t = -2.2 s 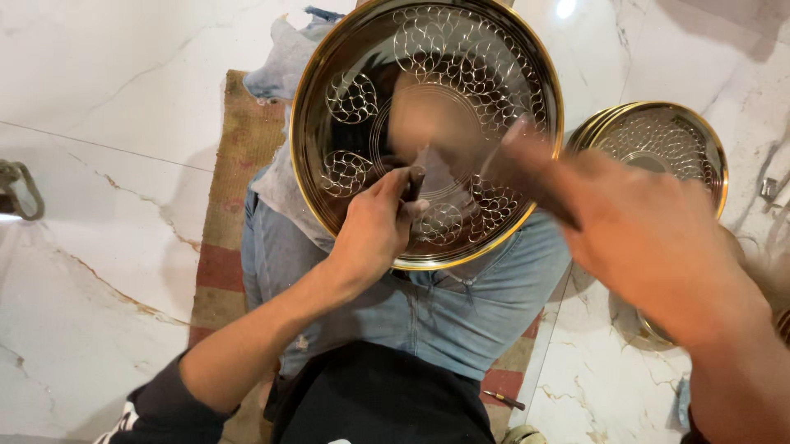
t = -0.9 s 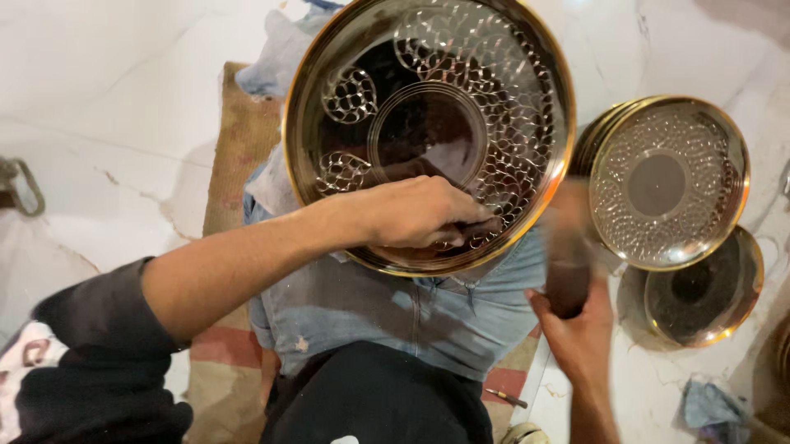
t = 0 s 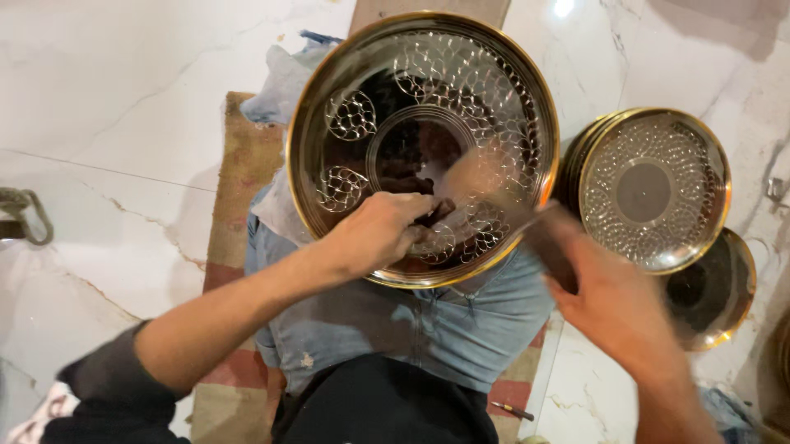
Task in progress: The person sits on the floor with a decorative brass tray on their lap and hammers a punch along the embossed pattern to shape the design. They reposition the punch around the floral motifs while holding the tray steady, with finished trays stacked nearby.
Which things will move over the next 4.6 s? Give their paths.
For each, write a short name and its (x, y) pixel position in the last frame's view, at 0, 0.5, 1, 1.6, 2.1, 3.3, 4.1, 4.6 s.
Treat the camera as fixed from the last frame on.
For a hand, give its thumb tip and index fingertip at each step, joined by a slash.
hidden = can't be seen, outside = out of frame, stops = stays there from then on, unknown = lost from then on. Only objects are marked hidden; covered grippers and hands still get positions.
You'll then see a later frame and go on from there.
long wooden striking stick: (555, 247) (532, 218) (583, 260) (580, 256) (524, 338) (579, 208) (533, 314) (538, 365)
small metal punch: (434, 213) (376, 214) (449, 205) (461, 222) (476, 275) (450, 220) (469, 261) (464, 292)
left hand: (422, 235)/(438, 206) (403, 216)/(393, 194) (454, 232)/(465, 184) (453, 244)/(482, 212) (453, 282)/(487, 277) (452, 243)/(459, 195) (453, 280)/(490, 255) (438, 299)/(474, 297)
right hand: (544, 267)/(573, 205) (533, 247)/(522, 168) (544, 295)/(609, 249) (545, 282)/(587, 228) (504, 348)/(546, 324) (538, 244)/(592, 171) (514, 328)/(541, 315) (496, 356)/(536, 343)

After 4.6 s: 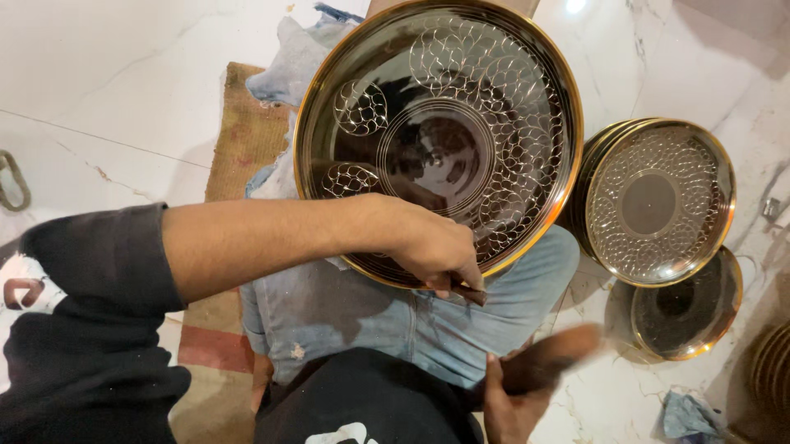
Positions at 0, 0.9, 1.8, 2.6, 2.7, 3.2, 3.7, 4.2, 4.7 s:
long wooden striking stick: (531, 368) (545, 212) (557, 216) (502, 290) (486, 296) (545, 288) (538, 217) (510, 191) (565, 200)
small metal punch: (467, 292) (402, 212) (267, 229) (248, 239) (258, 232) (416, 195) (417, 203) (364, 210) (387, 203)
left hand: (440, 298)/(476, 299) (403, 230)/(407, 200) (281, 227)/(261, 206) (265, 240)/(239, 213) (277, 231)/(253, 205) (427, 224)/(430, 177) (409, 220)/(427, 190) (385, 219)/(372, 198) (404, 214)/(393, 177)
right hand: (489, 355)/(530, 346) (537, 251)/(522, 168) (510, 232)/(575, 183) (485, 307)/(453, 234) (474, 310)/(464, 231) (508, 295)/(563, 245) (524, 237)/(574, 173) (500, 216)/(443, 117) (545, 196)/(505, 123)

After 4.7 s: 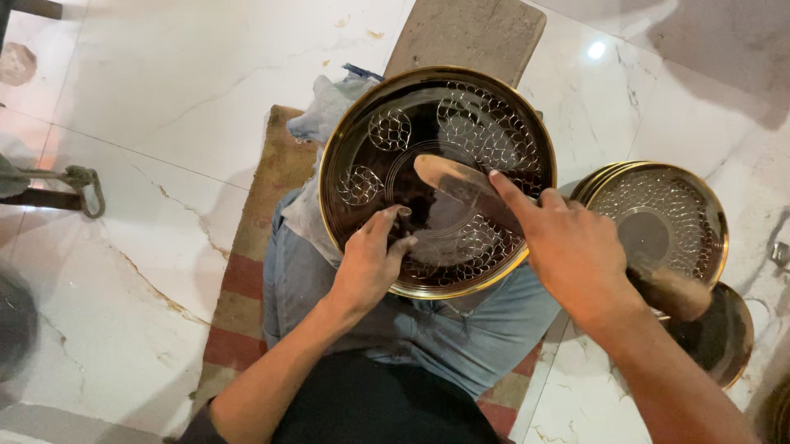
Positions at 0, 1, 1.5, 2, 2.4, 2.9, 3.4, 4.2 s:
long wooden striking stick: (549, 232) (502, 327) (547, 275) (528, 237) (554, 213) (529, 305) (509, 337) (515, 247)
small metal punch: (397, 228) (453, 269) (384, 227) (387, 231) (408, 231) (439, 251) (428, 236) (399, 227)
left hand: (412, 239)/(403, 206) (439, 279)/(467, 263) (399, 237)/(383, 207) (397, 242)/(390, 223) (410, 247)/(419, 218) (427, 270)/(446, 247) (421, 258)/(440, 224) (390, 246)/(404, 215)
right hand: (534, 228)/(498, 165) (492, 341)/(535, 312) (521, 283)/(518, 210) (496, 243)/(482, 162) (503, 249)/(538, 184) (498, 326)/(537, 276) (478, 352)/(530, 316) (505, 274)/(497, 202)

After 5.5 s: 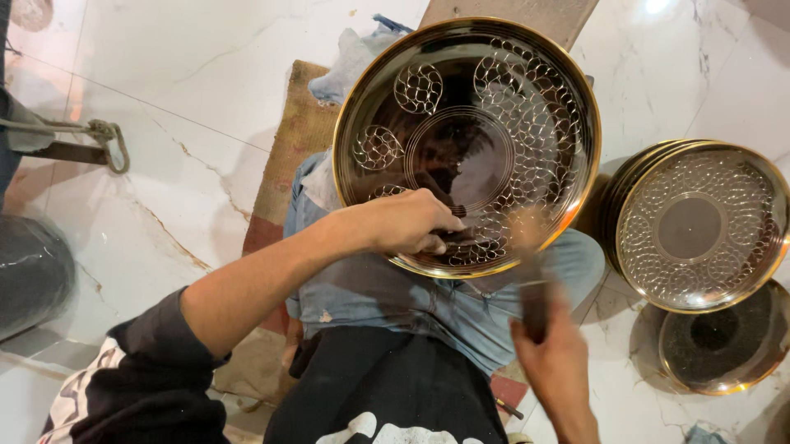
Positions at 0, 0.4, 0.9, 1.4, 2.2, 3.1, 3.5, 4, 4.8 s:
long wooden striking stick: (535, 296) (564, 283) (541, 212) (536, 267) (627, 244) (587, 213) (550, 142) (591, 227) (539, 290)
small metal punch: (452, 229) (436, 206) (412, 198) (429, 208) (448, 204) (391, 219) (409, 200) (423, 203) (469, 228)
left hand: (439, 252)/(461, 232) (432, 230)/(449, 196) (419, 219)/(417, 193) (430, 229)/(438, 195) (447, 227)/(460, 193) (408, 215)/(392, 204) (421, 213)/(412, 181) (426, 217)/(433, 186) (459, 247)/(487, 222)
right hand: (515, 320)/(565, 272) (522, 294)/(594, 252) (529, 239)/(550, 155) (520, 277)/(537, 208) (559, 263)/(651, 213) (525, 210)/(444, 151) (526, 183)/(554, 80) (553, 223)/(536, 141) (524, 308)/(566, 268)

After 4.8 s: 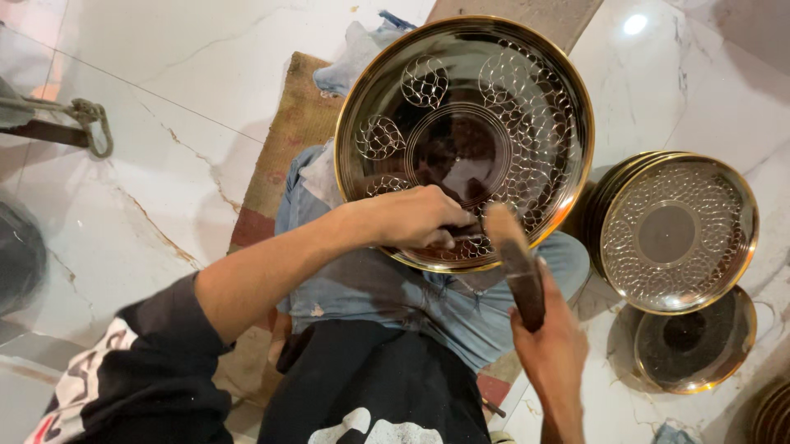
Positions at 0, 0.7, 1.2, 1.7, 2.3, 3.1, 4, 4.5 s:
long wooden striking stick: (525, 290) (587, 266) (523, 188) (575, 191) (521, 182) (513, 309) (566, 228) (560, 145)
small metal punch: (462, 227) (445, 211) (401, 203) (389, 214) (403, 209) (458, 239) (403, 196) (407, 196)
left hand: (452, 245)/(479, 222) (442, 229)/(456, 195) (411, 216)/(405, 196) (403, 221)/(392, 202) (409, 224)/(412, 199) (450, 260)/(471, 243) (411, 209)/(409, 181) (412, 213)/(410, 184)
right hand: (510, 307)/(551, 269) (543, 281)/(613, 238) (524, 214)/(512, 127) (539, 196)/(480, 129) (527, 218)/(475, 141) (500, 327)/(548, 295) (521, 233)/(507, 158) (518, 197)/(571, 105)

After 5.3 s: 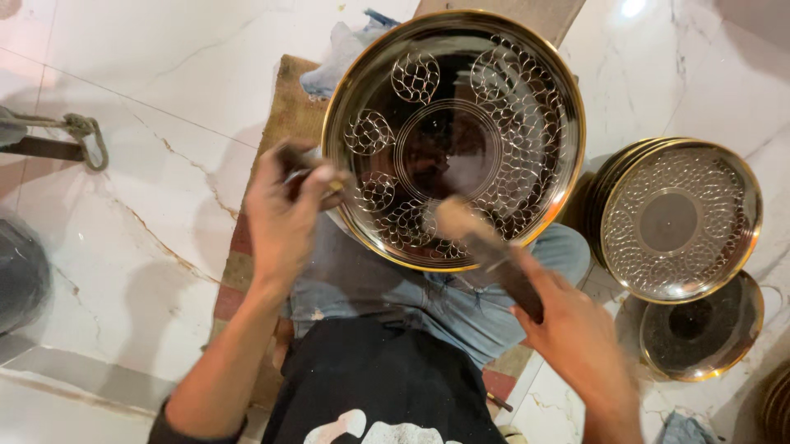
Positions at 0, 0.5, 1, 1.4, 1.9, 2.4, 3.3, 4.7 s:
long wooden striking stick: (528, 294) (511, 245) (597, 206) (553, 234) (585, 283) (550, 245) (533, 185) (513, 325)
small metal punch: (311, 170) (339, 217) (342, 215) (334, 190) (300, 174) (407, 187) (366, 216) (455, 225)
left hand: (325, 172)/(314, 151) (352, 222)/(347, 202) (362, 214)/(354, 197) (355, 193)/(340, 173) (318, 174)/(298, 142) (414, 209)/(420, 172) (385, 214)/(367, 198) (452, 240)/(468, 218)
right hand: (514, 311)/(521, 239) (491, 258)/(454, 192) (552, 226)/(608, 179) (515, 237)/(573, 202) (537, 278)/(561, 267) (522, 266)/(570, 206) (515, 190)/(446, 134) (490, 344)/(537, 302)

